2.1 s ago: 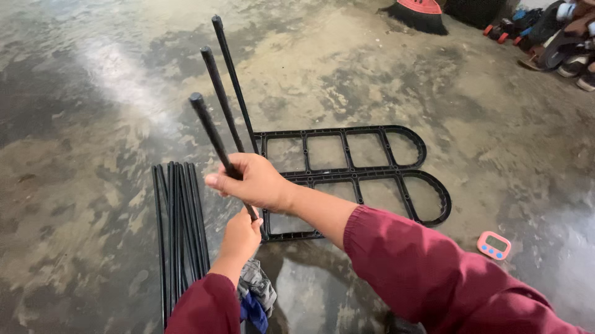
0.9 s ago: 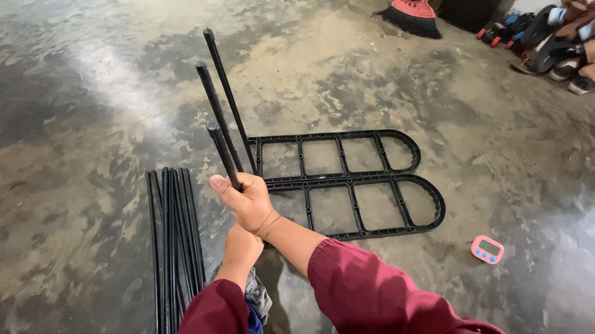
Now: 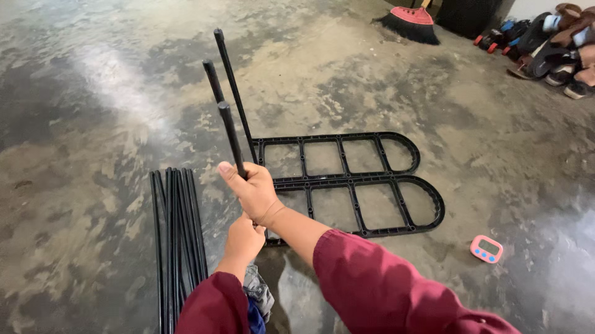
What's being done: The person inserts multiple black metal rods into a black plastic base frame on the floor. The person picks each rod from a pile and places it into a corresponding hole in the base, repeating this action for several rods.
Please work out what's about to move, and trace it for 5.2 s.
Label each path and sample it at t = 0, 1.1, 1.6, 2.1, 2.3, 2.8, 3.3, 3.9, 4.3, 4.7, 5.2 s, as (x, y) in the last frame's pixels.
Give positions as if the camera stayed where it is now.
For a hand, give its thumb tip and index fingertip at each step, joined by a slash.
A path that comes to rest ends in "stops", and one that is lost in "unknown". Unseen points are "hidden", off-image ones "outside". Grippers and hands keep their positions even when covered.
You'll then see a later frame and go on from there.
black metal rod: (239, 162) (221, 164) stops
black metal rod: hidden hidden hidden hidden hidden hidden hidden hidden hidden (178, 242) (166, 233)
left hand: (261, 225)/(256, 213) (205, 247)/(188, 223) (183, 269)/(165, 246) (174, 291)/(171, 273) (173, 298)/(171, 278) (191, 294)/(166, 277) (190, 281)/(184, 281) (183, 272)/(175, 264) (180, 265)/(172, 263) (188, 252)/(179, 257) (173, 251)/(176, 259)
right hand: (223, 168)/(234, 188) (187, 222)/(175, 193) (191, 250)/(180, 215) (195, 267)/(186, 237) (196, 267)/(188, 240) (202, 266)/(193, 241) (202, 268)/(194, 243) (196, 261)/(190, 234) (194, 263)/(188, 234) (194, 263)/(189, 236) (199, 262)/(194, 236)

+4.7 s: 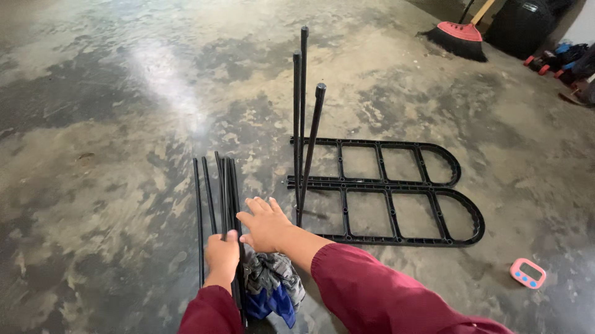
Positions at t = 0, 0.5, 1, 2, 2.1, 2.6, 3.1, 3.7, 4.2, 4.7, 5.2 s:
black metal rod: (224, 223) (214, 212) (216, 149) (280, 97) (299, 85) (291, 85) (265, 95) (312, 78) (355, 86) (357, 92) (354, 98)
left hand: (232, 233)/(223, 237) (219, 229)/(220, 238) (221, 194)/(217, 191) (316, 149)/(294, 144) (312, 146)/(299, 148) (294, 144)/(287, 147) (287, 131)/(260, 119) (317, 103)/(318, 94) (330, 159)/(332, 153) (344, 164)/(339, 154) (351, 152)/(349, 149)
right hand: (243, 241)/(240, 216) (247, 242)/(244, 217) (246, 214)/(235, 181) (314, 186)/(320, 163) (305, 195)/(315, 171) (282, 191)/(285, 188) (270, 184)/(275, 174) (315, 159)/(316, 158) (341, 121)/(336, 100) (353, 113)/(353, 117) (355, 117)/(356, 116)

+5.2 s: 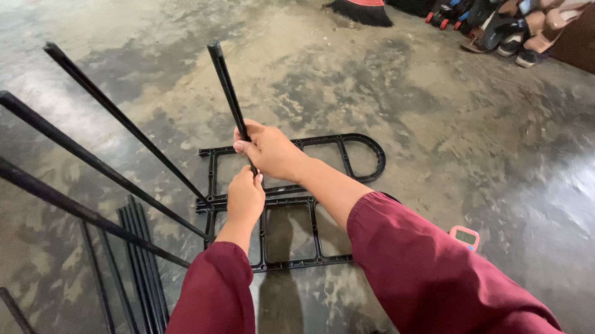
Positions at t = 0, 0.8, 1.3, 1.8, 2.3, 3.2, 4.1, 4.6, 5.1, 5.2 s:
left hand: (259, 174)/(256, 171) (260, 174)/(258, 172) (263, 173)/(261, 170) (259, 173)/(256, 171) (261, 174)/(257, 173) (264, 176)/(257, 170) (232, 221)/(211, 191) (183, 290)/(178, 258) (134, 330)/(118, 308) (133, 332)/(124, 314)
right hand: (238, 144)/(239, 142) (240, 142)/(243, 143) (244, 137)/(245, 134) (238, 137)/(238, 135) (241, 139)/(241, 134) (241, 136)/(242, 129) (234, 211)/(253, 172) (197, 274)/(194, 247) (149, 327)/(151, 293) (150, 324)/(141, 292)

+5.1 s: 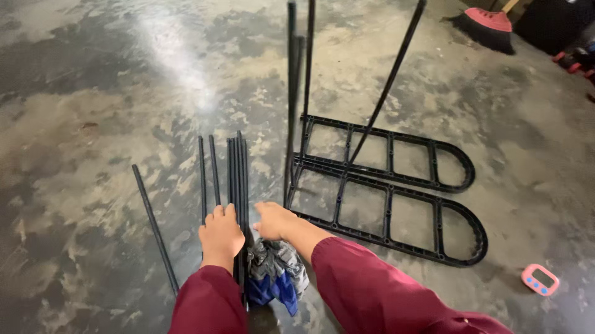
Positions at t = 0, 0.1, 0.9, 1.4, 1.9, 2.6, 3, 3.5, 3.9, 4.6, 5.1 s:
black metal rod: hidden hidden (239, 213) (222, 168) (225, 122) (331, 103) (350, 129) (358, 128) (365, 123) (351, 115) (351, 115)
left hand: (236, 226)/(230, 205) (232, 229)/(229, 214) (240, 245)/(238, 245) (238, 209)/(228, 214) (265, 195)/(262, 194) (346, 188)/(337, 189) (354, 182)/(347, 184) (352, 183)/(348, 183) (351, 184)/(346, 185) (349, 183)/(343, 183) (355, 178)/(348, 183)
right hand: (252, 227)/(256, 204) (251, 226)/(250, 200) (249, 223)/(243, 199) (251, 216)/(246, 193) (247, 190)/(249, 182) (323, 144)/(328, 161) (344, 142)/(361, 166) (351, 137)/(362, 163) (353, 137)/(361, 161) (346, 137)/(349, 156) (345, 135)/(349, 154)

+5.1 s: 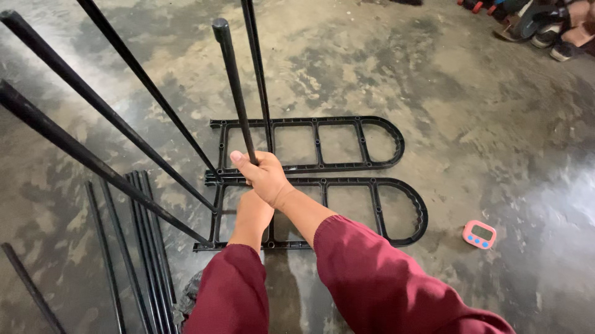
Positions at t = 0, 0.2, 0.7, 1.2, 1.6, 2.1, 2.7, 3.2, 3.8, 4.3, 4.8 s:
black metal rod: (244, 121) (247, 121) (266, 131) (268, 127) (267, 131) (268, 120) (259, 117) (249, 122) (251, 135) stops
left hand: (273, 188)/(269, 192) (276, 190)/(272, 191) (278, 192)/(274, 191) (279, 193)/(275, 191) (278, 192)/(274, 192) (276, 190)/(275, 191) (272, 198)/(268, 192) (271, 211)/(255, 202) (237, 239)/(234, 221) (182, 281)/(170, 255) (149, 295)/(127, 272)
right hand: (233, 154)/(248, 174) (237, 156)/(252, 177) (247, 160)/(257, 181) (250, 158)/(254, 177) (249, 159)/(254, 179) (251, 156)/(255, 175) (246, 155)/(247, 169) (243, 172)/(256, 163) (238, 220)/(266, 191) (185, 278)/(197, 257) (158, 294)/(150, 256)

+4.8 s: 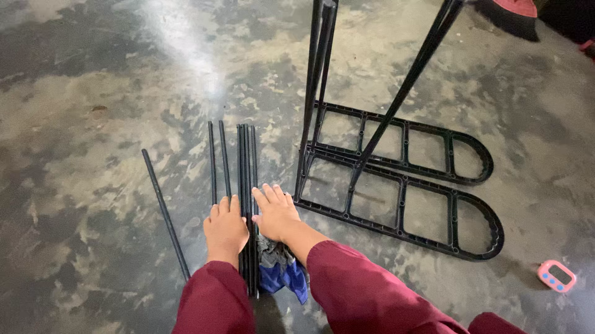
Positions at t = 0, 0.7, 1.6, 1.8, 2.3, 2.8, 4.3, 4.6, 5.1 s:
black metal rod: (227, 186) (228, 195) (229, 191) (202, 148) (279, 113) (313, 95) (359, 137) (364, 142) (384, 156)
left hand: (244, 220)/(233, 196) (239, 231)/(234, 219) (237, 224)/(227, 218) (242, 209)/(232, 208) (308, 200)/(296, 198) (357, 197)/(347, 189) (363, 191)/(358, 188) (366, 192)/(360, 187) (370, 197)/(367, 193)
right hand: (255, 220)/(256, 188) (254, 221)/(252, 190) (259, 219)/(259, 191) (255, 210)/(261, 185) (284, 160)/(286, 155) (332, 109)/(327, 130) (367, 140)/(379, 170) (368, 144)/(375, 173) (383, 154)/(388, 183)

